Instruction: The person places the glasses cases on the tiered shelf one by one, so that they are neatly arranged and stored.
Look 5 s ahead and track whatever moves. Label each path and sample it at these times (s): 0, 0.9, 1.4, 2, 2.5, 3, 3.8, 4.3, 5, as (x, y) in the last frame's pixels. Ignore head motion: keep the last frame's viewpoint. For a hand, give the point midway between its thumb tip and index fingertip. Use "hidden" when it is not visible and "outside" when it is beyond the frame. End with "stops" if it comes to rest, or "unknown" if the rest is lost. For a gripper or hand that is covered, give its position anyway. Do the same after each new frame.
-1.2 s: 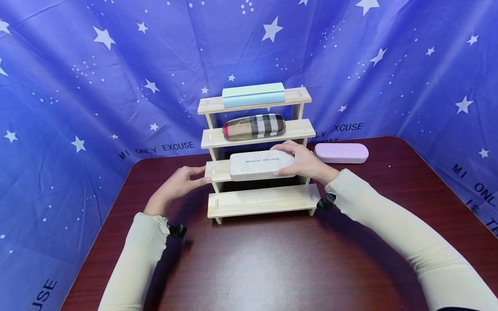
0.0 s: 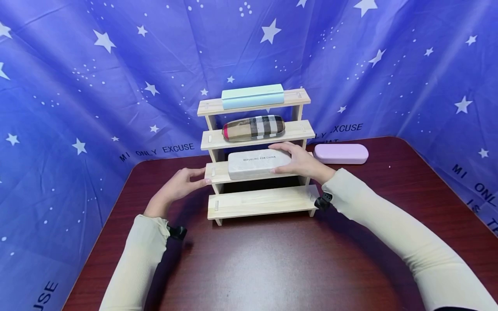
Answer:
pink glasses case: (341, 154) (341, 154) (341, 154) (341, 154) (341, 154) (341, 154) (340, 153) (339, 156) (348, 162)
right hand: (274, 159) (303, 159) (328, 157) (348, 152) (347, 153) (347, 153) (355, 153) (354, 157) (364, 162)

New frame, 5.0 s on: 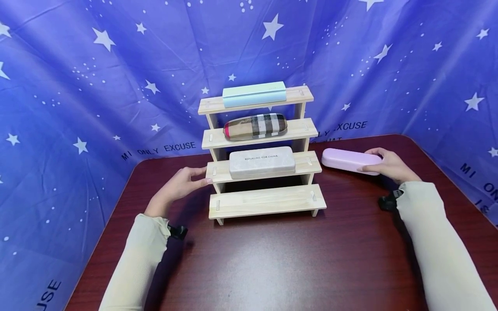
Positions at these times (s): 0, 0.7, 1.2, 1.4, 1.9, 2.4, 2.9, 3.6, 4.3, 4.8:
pink glasses case: (352, 162) (360, 164) (369, 165) (371, 164) (353, 172) (312, 189) (278, 198) (267, 201) stops
right hand: (368, 161) (378, 163) (388, 165) (390, 165) (371, 173) (330, 188) (295, 198) (281, 201) (279, 198) (279, 197)

